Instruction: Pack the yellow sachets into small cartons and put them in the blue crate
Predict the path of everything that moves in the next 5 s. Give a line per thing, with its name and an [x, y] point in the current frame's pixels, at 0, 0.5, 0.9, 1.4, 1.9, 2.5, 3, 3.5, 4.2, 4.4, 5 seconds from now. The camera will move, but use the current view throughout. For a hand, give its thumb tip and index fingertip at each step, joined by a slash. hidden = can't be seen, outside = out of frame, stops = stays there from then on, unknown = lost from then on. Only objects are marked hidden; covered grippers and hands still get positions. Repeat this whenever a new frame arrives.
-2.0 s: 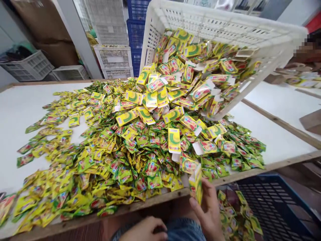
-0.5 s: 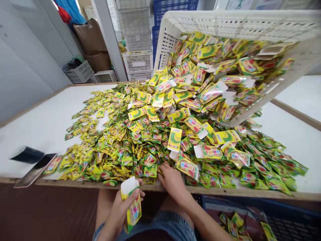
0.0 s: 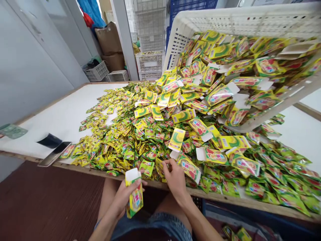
small yellow-green carton: [134, 196] [138, 198] [130, 192] [123, 186] [140, 182] [149, 176] [148, 175] [148, 176] [148, 174] [150, 176] [149, 177]
bunch of yellow sachets: [161, 167] [163, 173] [146, 172] [139, 172] [141, 177] hidden hidden hidden hidden hidden hidden
left hand: [141, 179]/[142, 170] [149, 192]/[152, 180] [143, 193]/[147, 183] [135, 191]/[143, 176] [149, 194]/[152, 174] [154, 181]/[151, 165] [151, 177]/[153, 169] [150, 178]/[152, 169] [149, 178]/[149, 166] [149, 177]/[148, 167] [149, 177]/[152, 174]
right hand: [164, 163]/[163, 166] [165, 175]/[165, 175] [148, 174]/[150, 168] [142, 175]/[143, 175] [145, 181]/[145, 177] [157, 179]/[152, 177] [148, 176]/[150, 173] [146, 178]/[149, 173] [149, 176]/[149, 171] [156, 178]/[155, 171] [156, 173]/[156, 174]

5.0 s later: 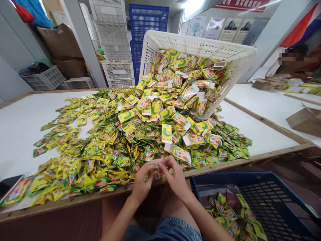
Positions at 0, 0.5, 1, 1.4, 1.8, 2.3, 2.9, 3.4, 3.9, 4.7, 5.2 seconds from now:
small yellow-green carton: [156, 172] [157, 173] [158, 172] [157, 170] [158, 170] [155, 170] [151, 170] [152, 171] [153, 173] [149, 171] [155, 173]
left hand: [155, 172]/[158, 167] [153, 172]/[155, 166] [156, 169]/[158, 167] [154, 172]/[158, 169] [155, 172]/[157, 169] [154, 172]/[156, 172] [153, 172]/[149, 162] stops
right hand: [163, 165]/[162, 166] [164, 169]/[160, 164] [162, 167]/[159, 166] [163, 171]/[160, 168] [163, 173]/[160, 167] [159, 173]/[157, 173] [154, 168]/[152, 170] [154, 171]/[154, 175] [152, 170]/[152, 172] [152, 170]/[151, 172] [158, 169]/[154, 166]

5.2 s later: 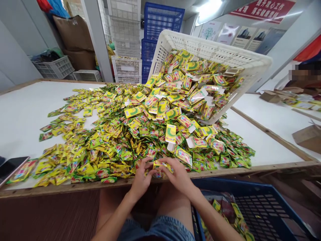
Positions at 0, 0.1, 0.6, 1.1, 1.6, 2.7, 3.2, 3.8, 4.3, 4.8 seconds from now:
small yellow-green carton: [157, 169] [161, 169] [155, 170] [154, 178] [152, 179] [154, 181] [155, 180] [178, 187] [178, 189] hidden
left hand: [155, 168]/[153, 158] [158, 167]/[155, 157] [155, 173]/[153, 165] [153, 178]/[152, 169] [150, 173]/[148, 170] [148, 178]/[145, 174] [145, 179]/[144, 171] [168, 190]/[169, 182] [179, 191]/[177, 182] [184, 200]/[184, 196]
right hand: [161, 166]/[157, 162] [164, 161]/[162, 159] [170, 171]/[168, 166] [170, 172]/[167, 175] [167, 177]/[162, 175] [168, 180]/[170, 178] [168, 184]/[171, 173] [188, 188]/[195, 183] [186, 193]/[183, 182] [187, 163]/[189, 150]

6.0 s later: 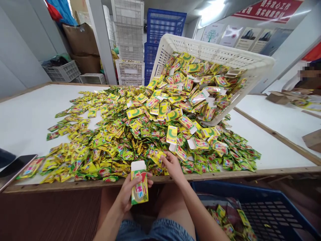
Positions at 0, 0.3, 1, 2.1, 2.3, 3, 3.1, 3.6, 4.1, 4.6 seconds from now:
small yellow-green carton: [139, 184] [140, 180] [135, 181] [145, 191] [147, 192] [158, 169] stops
bunch of yellow sachets: [157, 157] [155, 155] [150, 158] [147, 173] [150, 174] hidden hidden hidden hidden hidden
left hand: [144, 176]/[148, 172] [146, 172]/[148, 163] [139, 172]/[141, 163] [157, 184]/[154, 181] [160, 186]/[157, 179] [157, 171]/[153, 160] [155, 172]/[155, 164] [153, 172]/[154, 163] [158, 172]/[160, 169] [156, 170]/[159, 167]
right hand: [162, 155]/[161, 156] [158, 150]/[157, 153] [156, 155]/[156, 155] [149, 174]/[147, 170] [150, 173]/[151, 177] [165, 170]/[165, 164] [165, 170]/[161, 165] stops

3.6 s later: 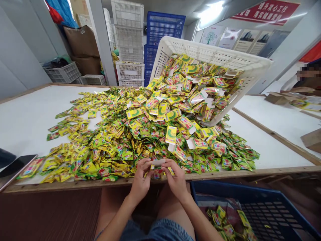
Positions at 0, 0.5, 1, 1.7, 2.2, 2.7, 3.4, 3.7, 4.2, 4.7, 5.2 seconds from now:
small yellow-green carton: [180, 153] [180, 153] [180, 153] [180, 153] [180, 153] [140, 174] [144, 185] [148, 189] [142, 191] [144, 187] [148, 186]
bunch of yellow sachets: hidden hidden hidden hidden hidden hidden [158, 167] [165, 174] [158, 169] [161, 173] [160, 171]
left hand: [152, 171]/[153, 162] [157, 171]/[159, 168] [155, 169]/[158, 166] [156, 174]/[159, 168] [165, 181]/[165, 170] [145, 167]/[144, 157] [152, 179]/[154, 171] [156, 190]/[155, 176] [151, 184]/[152, 177] [151, 180]/[151, 171] [155, 177]/[155, 169]
right hand: [165, 167]/[163, 166] [163, 169]/[159, 167] [164, 169]/[160, 165] [164, 172]/[160, 169] [194, 166]/[195, 156] [153, 176]/[154, 167] [161, 174]/[161, 163] [162, 176]/[162, 177] [159, 167]/[161, 166] [162, 171]/[161, 171] [164, 171]/[161, 172]

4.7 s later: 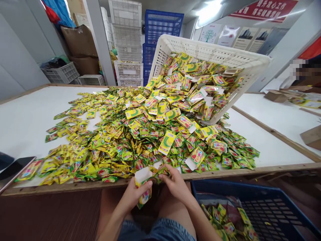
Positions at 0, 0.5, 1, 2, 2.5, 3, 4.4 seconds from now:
small yellow-green carton: [144, 187] [149, 187] [153, 189] [161, 167] [158, 166] [157, 170] hidden
left hand: [151, 181]/[151, 172] [155, 178]/[155, 169] [167, 186]/[164, 185] [170, 172]/[169, 162] [160, 169]/[155, 158] [154, 168]/[155, 163] [158, 173]/[159, 168]
right hand: [162, 172]/[161, 171] [163, 171]/[161, 172] [166, 171]/[162, 169] [164, 170]/[164, 173] [164, 168]/[161, 165] [164, 168]/[160, 163] [212, 172]/[199, 159]

